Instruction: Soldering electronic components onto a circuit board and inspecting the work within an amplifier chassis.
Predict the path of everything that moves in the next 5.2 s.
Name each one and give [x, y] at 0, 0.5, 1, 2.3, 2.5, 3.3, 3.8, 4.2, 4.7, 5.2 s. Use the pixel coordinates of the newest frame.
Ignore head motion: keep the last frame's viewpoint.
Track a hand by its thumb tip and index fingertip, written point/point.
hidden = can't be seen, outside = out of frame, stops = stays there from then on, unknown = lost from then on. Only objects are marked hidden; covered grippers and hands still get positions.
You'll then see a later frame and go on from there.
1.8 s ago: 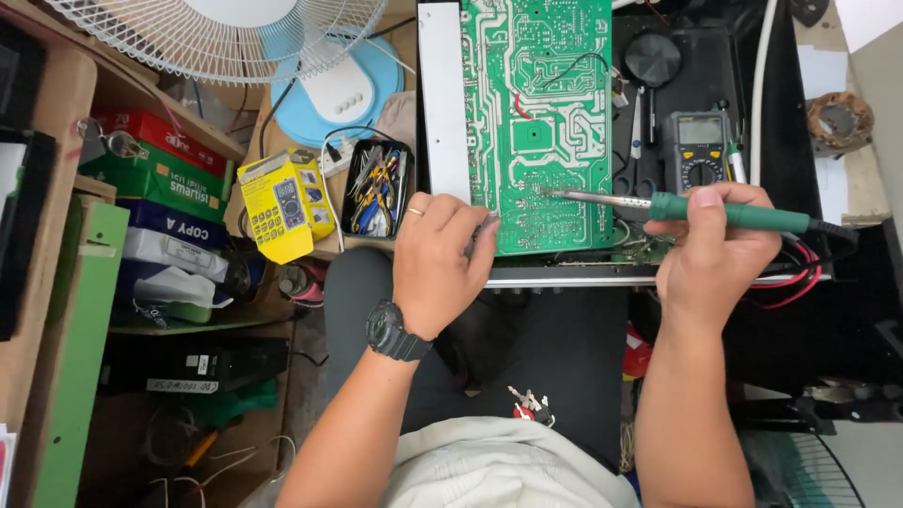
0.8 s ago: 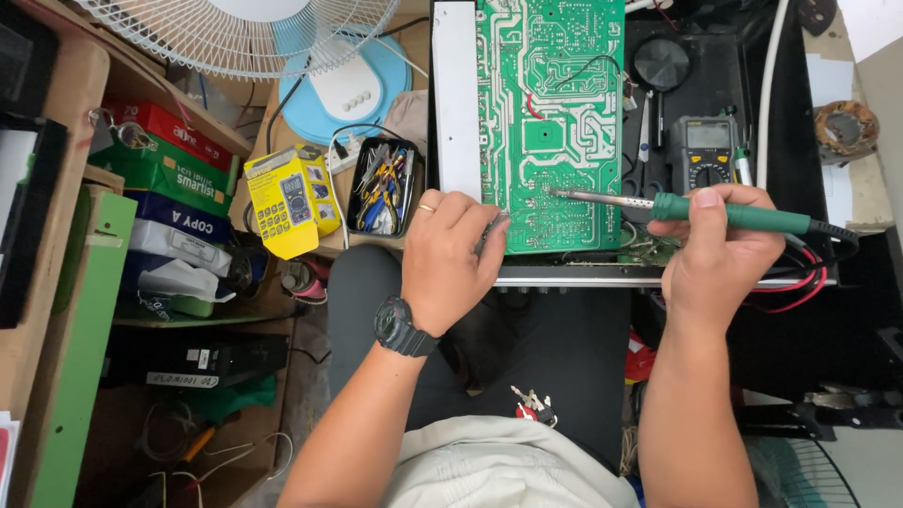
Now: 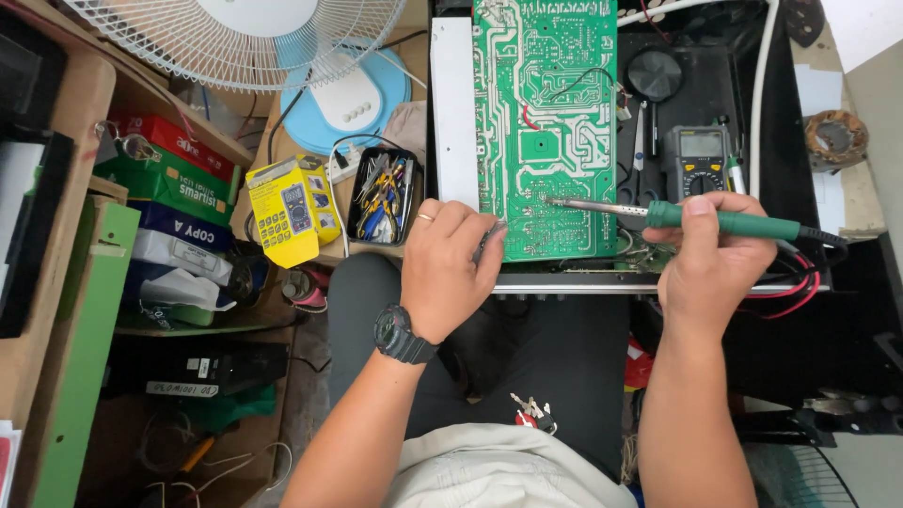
green-handled soldering iron: [677, 216] [679, 218] [679, 215] [678, 217] [678, 217] [676, 219] [680, 219] [678, 221] [693, 270] [656, 286]
right hand: [698, 199]/[696, 205] [700, 200]/[695, 208] [700, 196]/[691, 209] [698, 198]/[692, 208] [699, 199]/[692, 209] [696, 200]/[693, 209] [703, 201]/[698, 211] [699, 203]/[695, 212] [710, 270]/[715, 265] [664, 282]/[673, 279]

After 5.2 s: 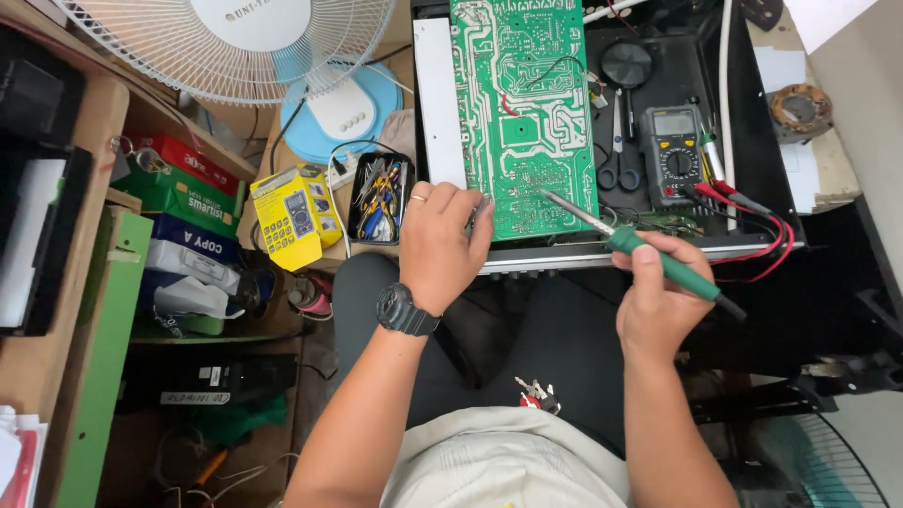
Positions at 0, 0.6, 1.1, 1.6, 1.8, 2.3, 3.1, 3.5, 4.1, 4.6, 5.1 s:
green-handled soldering iron: [638, 248] [629, 247] [628, 246] [627, 248] [625, 253] [625, 254] [626, 252] [624, 253] [620, 255] stops
right hand: [645, 244]/[653, 241] [634, 243]/[642, 241] [634, 243]/[642, 240] [631, 244]/[640, 241] [623, 250]/[635, 246] [627, 252]/[639, 250] [629, 251]/[639, 248] [625, 250]/[637, 247] [621, 252]/[634, 252] [618, 254]/[631, 252] [613, 258]/[629, 256]

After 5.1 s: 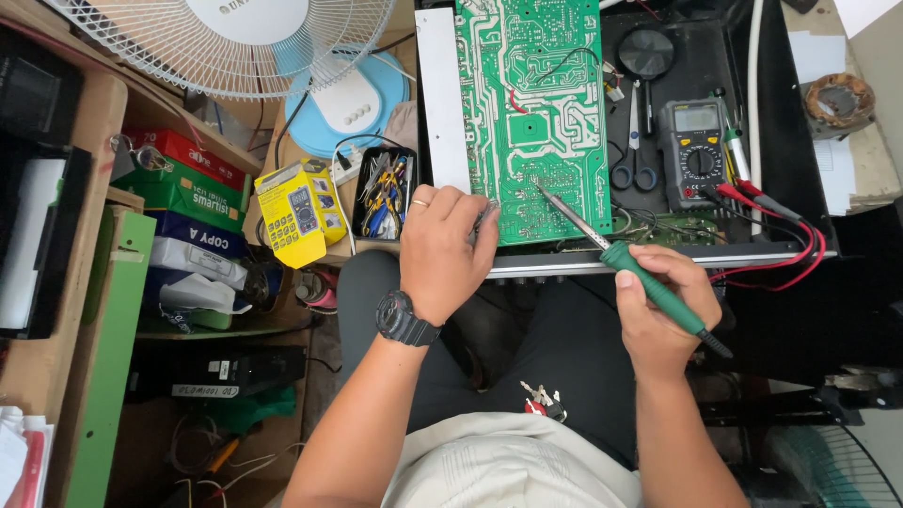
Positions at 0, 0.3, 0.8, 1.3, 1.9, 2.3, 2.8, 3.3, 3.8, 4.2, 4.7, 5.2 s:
green-handled soldering iron: [631, 265] [633, 265] [634, 264] [637, 262] [638, 263] [638, 262] [649, 265] [635, 266] [650, 253] [641, 257] stops
right hand: [627, 265]/[644, 263] [629, 266]/[646, 262] [633, 263]/[648, 260] [637, 262]/[652, 259] [639, 262]/[653, 258] [638, 260]/[650, 256] [652, 261]/[663, 261] [639, 259]/[649, 263] [670, 243]/[666, 252] [660, 244]/[659, 253] [657, 243]/[657, 250] [653, 246]/[654, 254]

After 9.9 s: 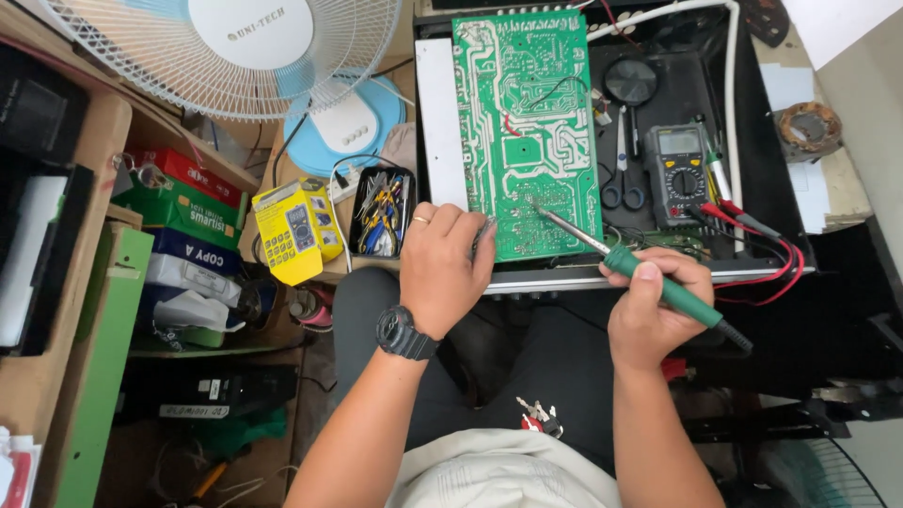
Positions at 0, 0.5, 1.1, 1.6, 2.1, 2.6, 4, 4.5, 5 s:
green-handled soldering iron: [638, 271] [635, 268] [638, 266] [637, 265] [679, 148] [648, 110] [634, 126] stops
right hand: [651, 260]/[652, 267] [651, 257]/[652, 264] [651, 254]/[651, 262] [646, 249]/[649, 258] [697, 120]/[707, 114] [656, 78]/[671, 64] [641, 95]/[654, 83] stops

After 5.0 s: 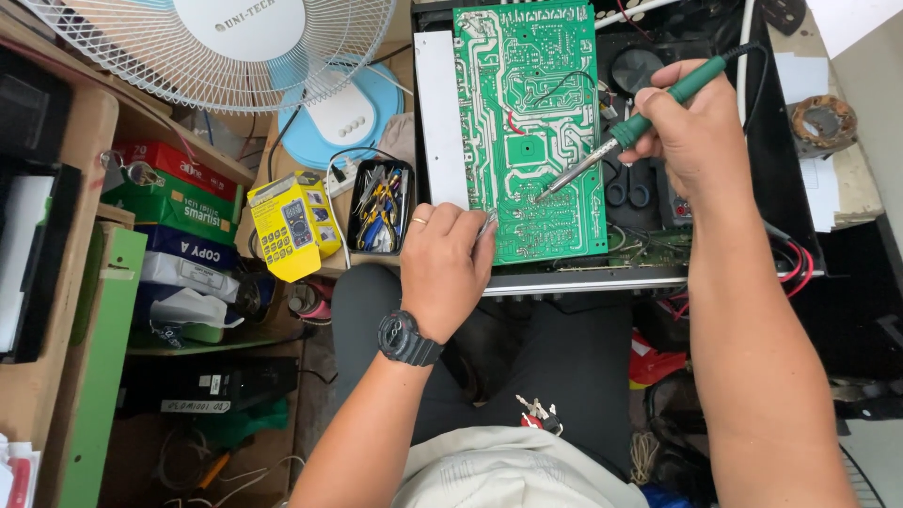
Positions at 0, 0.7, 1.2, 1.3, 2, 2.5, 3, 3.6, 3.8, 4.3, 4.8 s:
green-handled soldering iron: [638, 123] [673, 120] [650, 276] [653, 279] [644, 277] stops
right hand: [645, 93]/[660, 81] [690, 86]/[698, 78] [653, 278]/[667, 277] [657, 275]/[668, 275] [650, 264]/[657, 267] stops

